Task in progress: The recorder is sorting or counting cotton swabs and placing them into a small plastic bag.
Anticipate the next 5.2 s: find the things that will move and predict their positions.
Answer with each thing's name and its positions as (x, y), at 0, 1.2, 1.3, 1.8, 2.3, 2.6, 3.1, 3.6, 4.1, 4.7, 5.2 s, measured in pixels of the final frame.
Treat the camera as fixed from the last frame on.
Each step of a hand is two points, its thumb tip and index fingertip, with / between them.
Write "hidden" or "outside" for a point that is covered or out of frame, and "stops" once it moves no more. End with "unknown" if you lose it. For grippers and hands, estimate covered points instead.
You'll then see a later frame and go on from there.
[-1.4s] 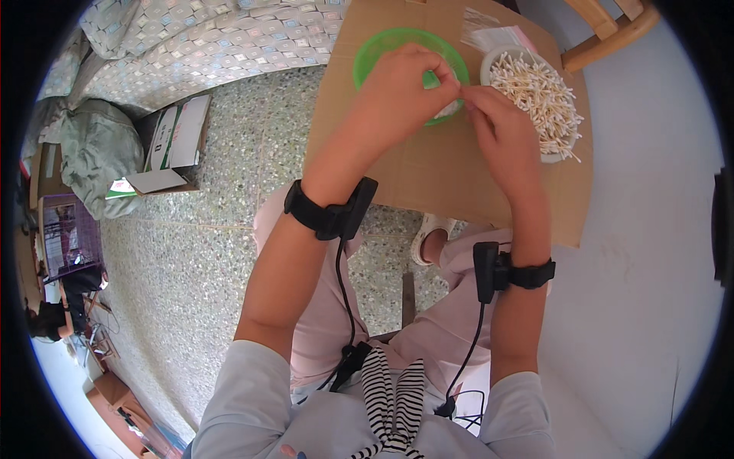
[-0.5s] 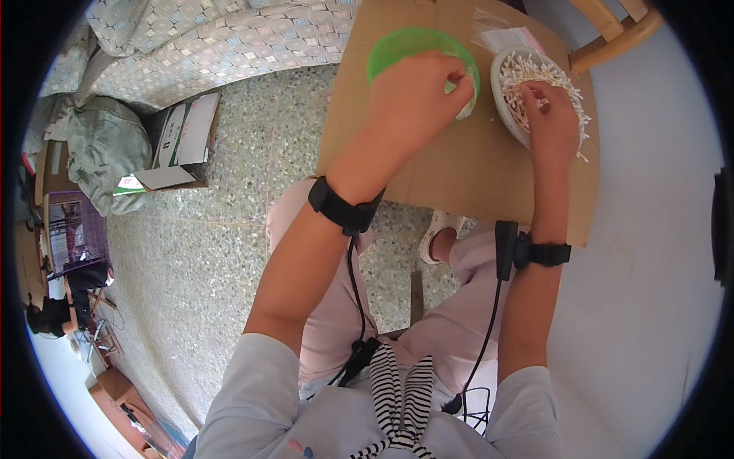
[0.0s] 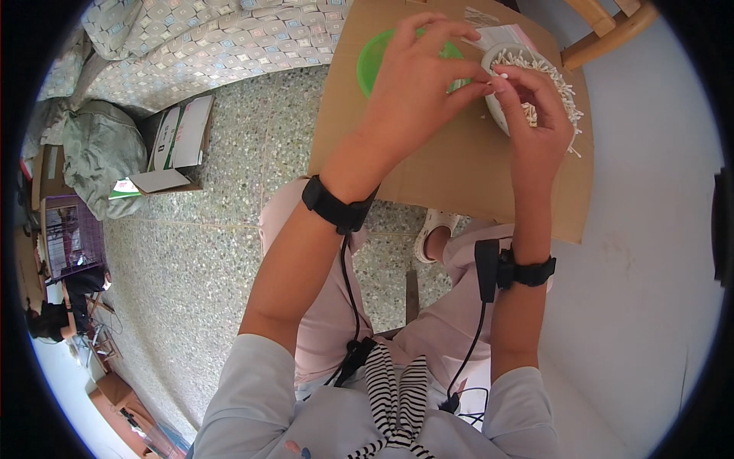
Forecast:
wooden cotton swab: (495, 78) (496, 86) (496, 85) (496, 73) (500, 75) (507, 74) (507, 79) (490, 91) (480, 93) hidden hidden
left hand: (478, 92)/(481, 75) (497, 86)/(490, 73) (498, 86)/(490, 72) (482, 75)/(477, 59) (476, 79)/(475, 61) (486, 82)/(482, 59) (474, 74)/(467, 62) (451, 98)/(435, 86) (477, 100)/(465, 93) (455, 86)/(439, 78) (452, 85)/(443, 77)
right hand: (498, 80)/(500, 69) (473, 100)/(476, 92) (474, 99)/(478, 92) (516, 93)/(517, 88) (532, 96)/(531, 77) (538, 94)/(539, 79) (538, 99)/(539, 82) (519, 101)/(520, 89) (479, 98)/(481, 85) (519, 117)/(520, 97) (498, 106)/(504, 104)

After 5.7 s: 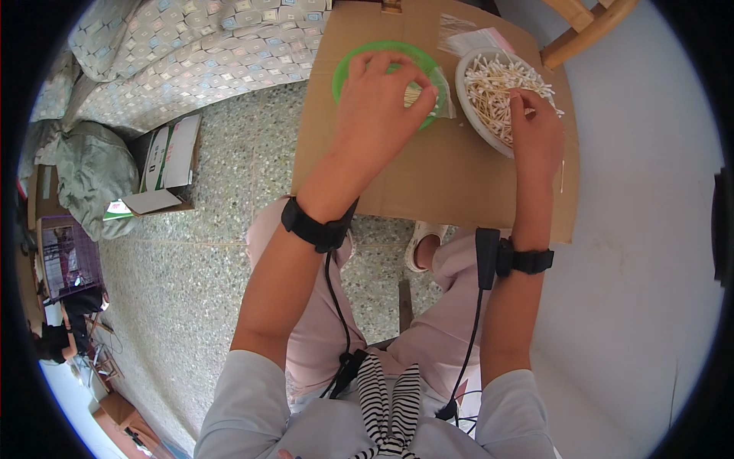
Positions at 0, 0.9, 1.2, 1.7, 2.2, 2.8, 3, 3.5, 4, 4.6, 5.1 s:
wooden cotton swab: (510, 96) (493, 78) (482, 93) (470, 87) (465, 81) (475, 78) (480, 81) (482, 84) (484, 94) (459, 96) hidden
left hand: (428, 95)/(418, 87) (458, 89)/(457, 79) (460, 115)/(468, 94) (444, 87)/(437, 70) (463, 95)/(455, 78) (452, 80)/(449, 67) (446, 79)/(445, 63) (442, 84)/(444, 69) (444, 91)/(423, 85) (444, 102)/(434, 96) (439, 84)/(429, 85)
right hand: (513, 99)/(515, 99) (531, 83)/(520, 79) (485, 90)/(482, 79) (484, 99)/(482, 88) (462, 104)/(463, 94) (490, 93)/(486, 90) (491, 94)/(493, 88) (492, 99)/(493, 84) (504, 103)/(504, 94) (459, 99)/(460, 86) (451, 102)/(441, 83)

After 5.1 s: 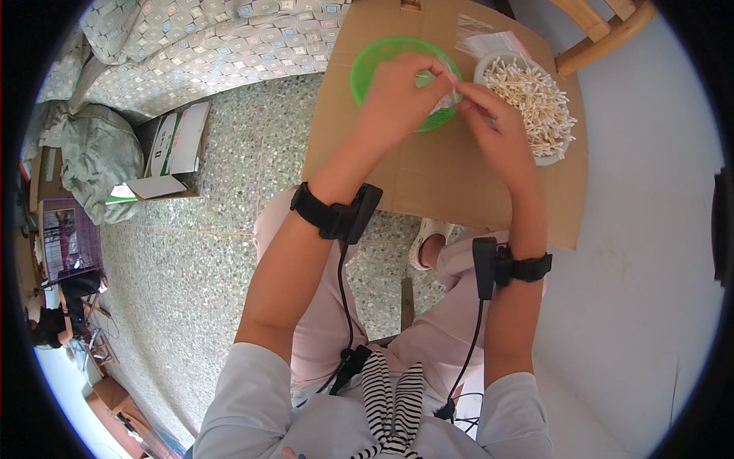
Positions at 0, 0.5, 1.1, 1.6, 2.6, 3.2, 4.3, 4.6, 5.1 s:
small clear zip bag of swabs: (443, 96) (440, 100) (443, 105) (436, 114) (444, 114) stops
wooden cotton swab: hidden hidden hidden (520, 101) (514, 88) (488, 94) (491, 100) (491, 99) (496, 77)
left hand: (454, 83)/(443, 84) (436, 72)/(425, 78) (428, 116)/(430, 92) (425, 121)/(425, 102) (462, 86)/(468, 59) (458, 95)/(453, 81) (482, 104)/(484, 91) (479, 104)/(481, 90) (469, 78)/(463, 62)
right hand: (465, 101)/(456, 83) (500, 119)/(503, 100) (497, 108)/(498, 107) (526, 106)/(526, 104) (515, 95)/(516, 80) (497, 100)/(501, 90) (468, 111)/(470, 104) (469, 109)/(474, 102) (514, 93)/(513, 84)

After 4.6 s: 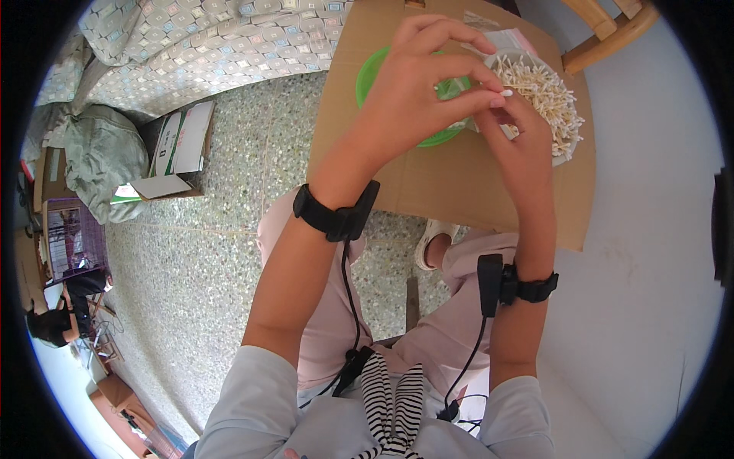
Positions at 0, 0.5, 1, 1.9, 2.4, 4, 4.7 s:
small clear zip bag of swabs: (454, 117) (454, 117) (454, 117) (454, 117) (454, 117) (462, 93) (463, 88)
wooden cotton swab: (499, 98) (504, 76) (505, 78) (519, 99) (509, 98) hidden hidden
left hand: (487, 102)/(489, 88) (476, 76)/(471, 60) (475, 74)/(472, 54) (446, 70)/(443, 59) (445, 90)/(430, 84) (462, 80)/(450, 67) (473, 104)/(466, 74)
right hand: (476, 108)/(481, 101) (523, 92)/(521, 83) (517, 97)/(519, 84) (531, 107)/(530, 95) (523, 107)/(522, 98) (478, 96)/(480, 69) (476, 99)/(483, 73)

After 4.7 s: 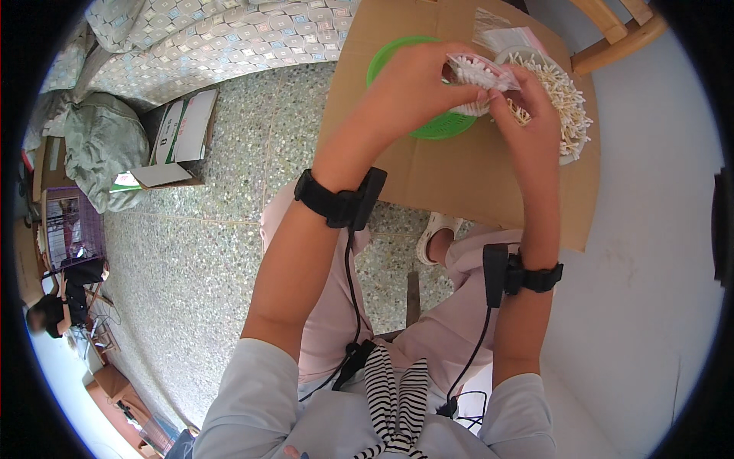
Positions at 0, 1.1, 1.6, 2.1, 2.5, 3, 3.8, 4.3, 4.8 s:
small clear zip bag of swabs: (477, 84) (472, 108) stops
wooden cotton swab: hidden hidden hidden (522, 91) (549, 81) (506, 78) (501, 79) (502, 86) (504, 77)
left hand: (485, 99)/(479, 70) (469, 83)/(461, 68) (459, 84)/(452, 79) (457, 91)/(449, 86) (462, 92)/(452, 87) (494, 95)/(492, 75) (491, 80)/(484, 68) (503, 92)/(497, 79) (485, 79)/(481, 61)
right hand: (487, 95)/(495, 70) (500, 100)/(492, 96) (516, 120)/(522, 100) (522, 98)/(522, 91) (542, 92)/(544, 88) (503, 86)/(504, 67) (522, 101)/(527, 96) (490, 105)/(497, 93) (515, 92)/(518, 86)

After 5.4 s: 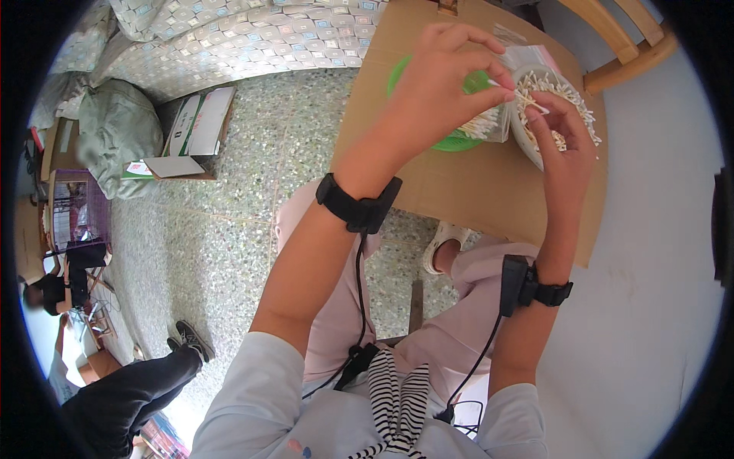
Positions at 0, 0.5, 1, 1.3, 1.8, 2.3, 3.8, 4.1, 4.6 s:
wooden cotton swab: (518, 96) (523, 92) hidden hidden hidden hidden hidden (516, 68) (520, 67)
left hand: (506, 100)/(501, 87) (510, 97)/(505, 87) (545, 111)/(538, 102) (548, 115)/(541, 103) (549, 112)/(544, 102) (540, 109)/(530, 97) (513, 84)/(505, 71) (510, 69)/(501, 60) (499, 71)/(497, 65)
right hand: (531, 114)/(534, 103) (543, 105)/(533, 101) (569, 109)/(559, 105) (564, 106)/(554, 97) (585, 108)/(579, 96) (577, 98)/(569, 81) (492, 94)/(482, 87) (531, 86)/(528, 78) (528, 76)/(526, 67)

